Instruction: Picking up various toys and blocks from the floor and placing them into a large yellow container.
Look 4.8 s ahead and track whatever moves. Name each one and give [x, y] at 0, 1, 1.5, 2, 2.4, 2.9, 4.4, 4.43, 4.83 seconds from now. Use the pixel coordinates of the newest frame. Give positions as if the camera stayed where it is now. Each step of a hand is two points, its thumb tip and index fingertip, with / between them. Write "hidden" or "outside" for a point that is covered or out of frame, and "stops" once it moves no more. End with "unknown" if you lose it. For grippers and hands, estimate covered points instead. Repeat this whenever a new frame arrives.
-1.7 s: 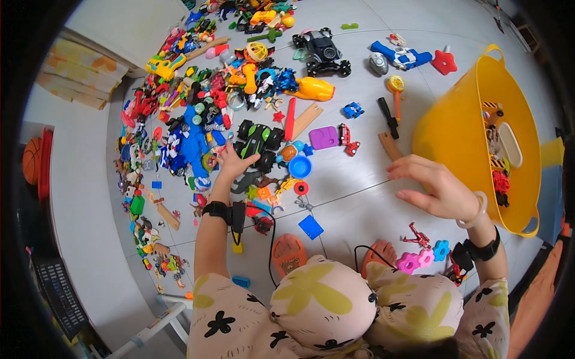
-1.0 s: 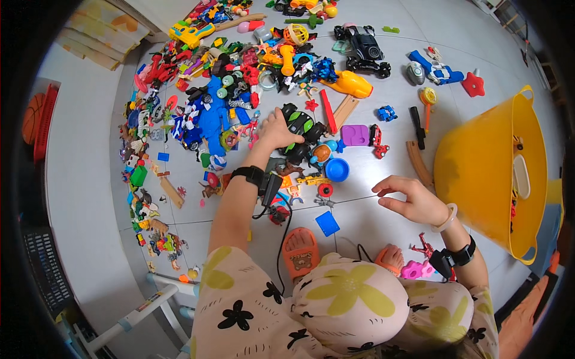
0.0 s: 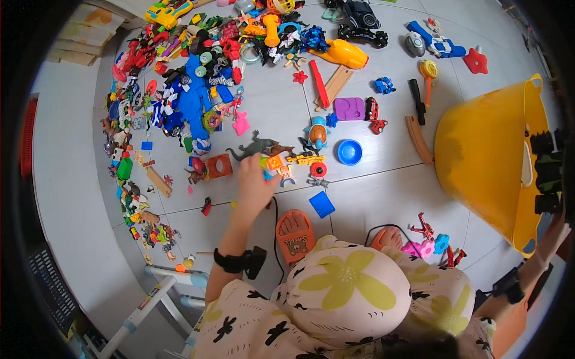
black and green monster truck: [548, 172] [525, 162] stops
blue and orange turtle toy: [317, 134] [317, 134] [321, 127] [329, 130] [547, 129] hidden [520, 179] stops
yellow toy crane: [307, 160] [307, 160] [307, 160] [437, 146] [554, 143] hidden [514, 180] stops
curved wooden track: [418, 140] [418, 140] [418, 140] [418, 140] [418, 140] [418, 140] [418, 140] [418, 140] [408, 129]
light blue and green block toy: [268, 171] [276, 176] [284, 172] [289, 165] [289, 170] [289, 165] [285, 143] stops
left hand: [278, 177]/[255, 153] [282, 193]/[259, 161] [295, 178]/[269, 154] [297, 177]/[281, 144] [296, 176]/[283, 147] [294, 174]/[287, 158] [352, 182]/[365, 156] [342, 190]/[356, 164] [323, 210]/[336, 192]

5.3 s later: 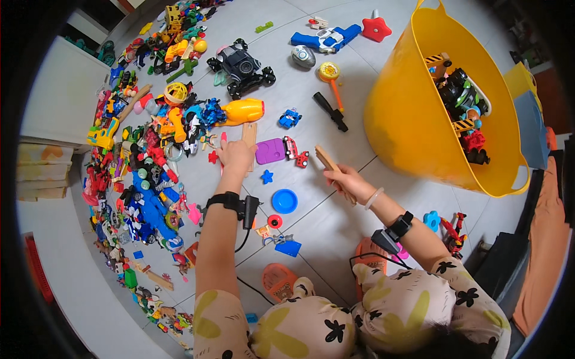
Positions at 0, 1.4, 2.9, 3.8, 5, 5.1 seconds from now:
curved wooden track: [334, 171] [349, 175] [399, 192] stops
straight wooden track: [249, 136] [337, 179] hidden hidden hidden hidden
purple tray: [270, 151] [270, 151] [277, 155] [474, 95] hidden hidden
small blue toy car: [289, 118] [289, 118] hidden [473, 132] hidden hidden
yellow and orange rattle: [330, 74] [330, 74] [288, 124] hidden hidden hidden
black toy stick: [331, 111] [331, 111] [302, 146] hidden hidden hidden
left hand: [255, 149]/[239, 147] [338, 182]/[326, 176] [280, 167]/[267, 149] [490, 97]/[487, 96] [299, 241]/[284, 215] [294, 234]/[283, 211]
right hand: [328, 173]/[326, 174] [334, 177]/[329, 174] [295, 151]/[306, 141] [483, 137]/[489, 128] [298, 193]/[291, 187] [296, 187]/[287, 182]

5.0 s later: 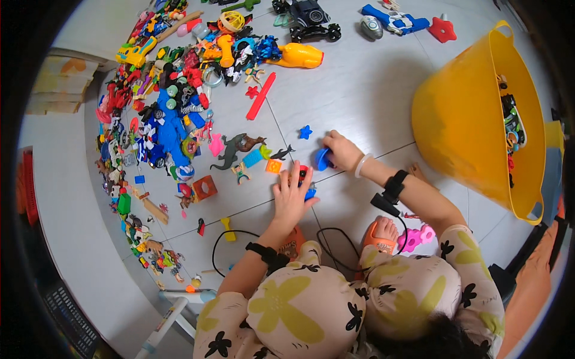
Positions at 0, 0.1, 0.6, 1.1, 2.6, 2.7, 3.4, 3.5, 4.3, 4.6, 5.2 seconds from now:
blue bowl: [323, 159] [323, 151] [301, 148] [266, 168] hidden hidden hidden hidden hidden hidden hidden
blue square tile: [310, 193] [306, 194] [290, 197] [275, 199] [362, 161] [410, 160] hidden hidden hidden hidden hidden
red toy wheel: [303, 172] [302, 171] hidden hidden [316, 99] [363, 88] hidden hidden hidden hidden hidden
gray-green dinosaur: [231, 151] [231, 151] [231, 151] [231, 151] [231, 151] [231, 151] [231, 151] [231, 151] [231, 151] [232, 139] [257, 139]
brown toy animal: [251, 142] [251, 142] [251, 142] [251, 142] [251, 142] [251, 142] [251, 142] [251, 142] [251, 142] [251, 142] [270, 136]
small orange block: [273, 166] [273, 166] [273, 166] [273, 166] [273, 166] [273, 166] [273, 166] [273, 166] [280, 165] [282, 165] [291, 151]
flat wooden figure: [241, 172] [241, 172] [241, 172] [241, 172] [241, 172] [241, 172] [241, 172] [241, 172] hidden hidden [264, 168]
left hand: [315, 201]/[310, 170] [313, 193]/[310, 166] [316, 195]/[315, 179] [310, 199]/[311, 195] [350, 136]/[344, 115] [391, 124]/[384, 99] [360, 138]/[365, 119] [293, 168]/[294, 138] [250, 167]/[234, 157] [240, 147]/[219, 134] [256, 153]/[239, 139]
right hand: [329, 153]/[323, 144] [329, 145]/[322, 138] [300, 141]/[290, 134] [267, 161]/[253, 155] [512, 149]/[515, 137] [511, 155]/[513, 145] [513, 190]/[520, 179] [486, 161]/[490, 143] [296, 160]/[287, 149] [281, 160]/[279, 153] [279, 131]/[282, 144]

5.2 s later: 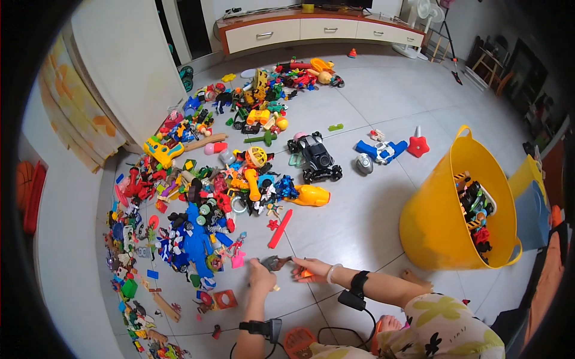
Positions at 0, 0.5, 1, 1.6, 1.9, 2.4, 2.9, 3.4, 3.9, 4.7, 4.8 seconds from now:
gray-green dinosaur: [271, 263] [296, 255] [367, 210] [483, 192] [474, 195] [461, 199] [446, 203] [446, 203] hidden hidden hidden
brown toy animal: [284, 261] [308, 246] hidden hidden hidden hidden hidden hidden hidden hidden hidden
small orange block: [305, 274] [335, 256] [379, 225] [489, 215] hidden hidden hidden hidden hidden hidden hidden
flat wooden figure: [274, 287] [305, 270] [386, 235] [360, 259] stops
large blue toy blaster: [198, 242] [198, 242] [198, 242] [186, 229] [206, 234] [354, 218] [505, 183] [493, 184] [486, 191] stops
long curved wooden tracks: hidden hidden hidden [192, 263] [192, 263] [192, 263] hidden hidden hidden [268, 268] [273, 268]
green patterned block toy: [215, 262] [215, 262] [215, 262] [215, 262] [215, 262] [215, 262] hidden hidden hidden [284, 290] [291, 300]
left hand: [271, 274]/[256, 262] [302, 268]/[283, 258] [220, 253]/[191, 232] [190, 245]/[184, 236] [193, 248]/[207, 235] [291, 263]/[270, 241] [211, 258]/[190, 242] [213, 252]/[186, 246] [222, 255]/[201, 238] [305, 290]/[283, 280] [312, 297]/[294, 285]
right hand: [293, 257]/[295, 268] [293, 260]/[291, 269] [370, 200]/[356, 206] [489, 205]/[486, 196] [458, 184]/[456, 163] [387, 247]/[385, 245] [513, 210]/[516, 207] [504, 204]/[507, 199] [493, 175]/[493, 162] [277, 271]/[279, 282] [278, 280]/[279, 284]

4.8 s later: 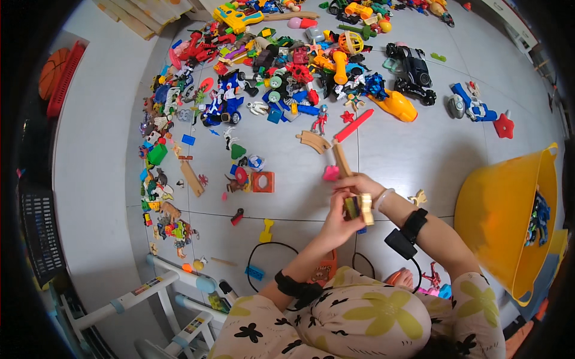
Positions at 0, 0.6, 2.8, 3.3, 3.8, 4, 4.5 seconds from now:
long curved wooden tracks: [342, 162] [346, 181] hidden hidden hidden hidden hidden
green patterned block toy: [353, 207] [336, 191] [207, 306] [207, 299] [202, 300] stops
black-tipped cream toy microphone: hidden hidden [234, 292] [234, 292] [240, 269] [287, 231] [372, 196]
light blue building brick: [254, 272] [254, 272] [254, 272] [254, 272] [258, 269] [264, 264] [280, 249]
left hand: [363, 214]/[352, 191] [344, 195]/[333, 181] [206, 309]/[207, 307] [209, 300]/[217, 304] [249, 271]/[244, 275] [289, 239]/[286, 235] [288, 248]/[267, 229]

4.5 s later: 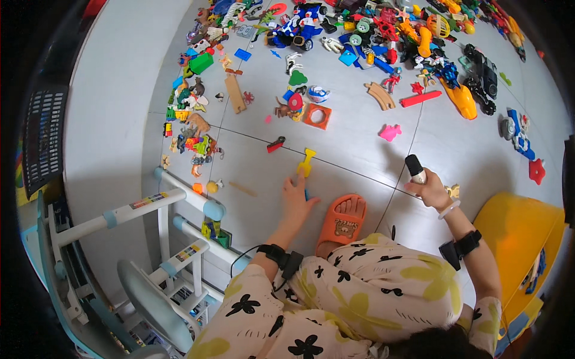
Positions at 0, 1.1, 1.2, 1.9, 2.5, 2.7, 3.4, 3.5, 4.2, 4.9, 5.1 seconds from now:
black-tipped cream toy microphone: [416, 171] [401, 132] [402, 132] [548, 269] [538, 271] [534, 272] [519, 274] [519, 274] hidden hidden hidden
light blue building brick: [305, 194] [271, 130] [272, 128] [299, 140] [303, 127] [361, 118] [513, 306] [513, 306] hidden hidden hidden
small yellow shovel: [306, 162] hidden hidden hidden [322, 118] [383, 112] [529, 271] [529, 271] hidden hidden hidden
pink fish mold: [389, 133] [394, 136] [395, 135] [472, 198] [513, 248] [521, 261] [521, 261] [521, 261] hidden hidden hidden
round red toy: [295, 102] [295, 101] [296, 101] [310, 107] [328, 98] [415, 91] hidden hidden hidden hidden hidden
light blue plastic toy: hidden hidden hidden hidden hidden hidden hidden hidden [433, 56] [424, 56] [422, 69]
dark blue robot toy: [447, 74] [447, 74] [447, 74] [447, 74] [447, 74] [447, 74] [447, 74] [447, 74] [447, 74] [446, 72] [449, 87]
orange toy phone handset: [424, 42] [424, 42] [424, 42] [424, 42] [424, 42] [424, 42] [424, 42] [424, 42] [424, 42] [411, 34] [411, 52]
left hand: [315, 195]/[300, 169] [300, 117]/[293, 80] [301, 119]/[297, 82] [315, 116]/[300, 99] [322, 108]/[319, 95] [388, 96]/[391, 78] [532, 222]/[529, 212] [489, 185]/[484, 176] [417, 79]/[415, 56] [420, 83]/[422, 54] [417, 93]/[422, 73]
right hand: [408, 187]/[414, 181] [397, 141]/[407, 131] [399, 142]/[409, 132] [542, 272]/[550, 266] [520, 297]/[529, 291] [504, 287]/[508, 282] unknown

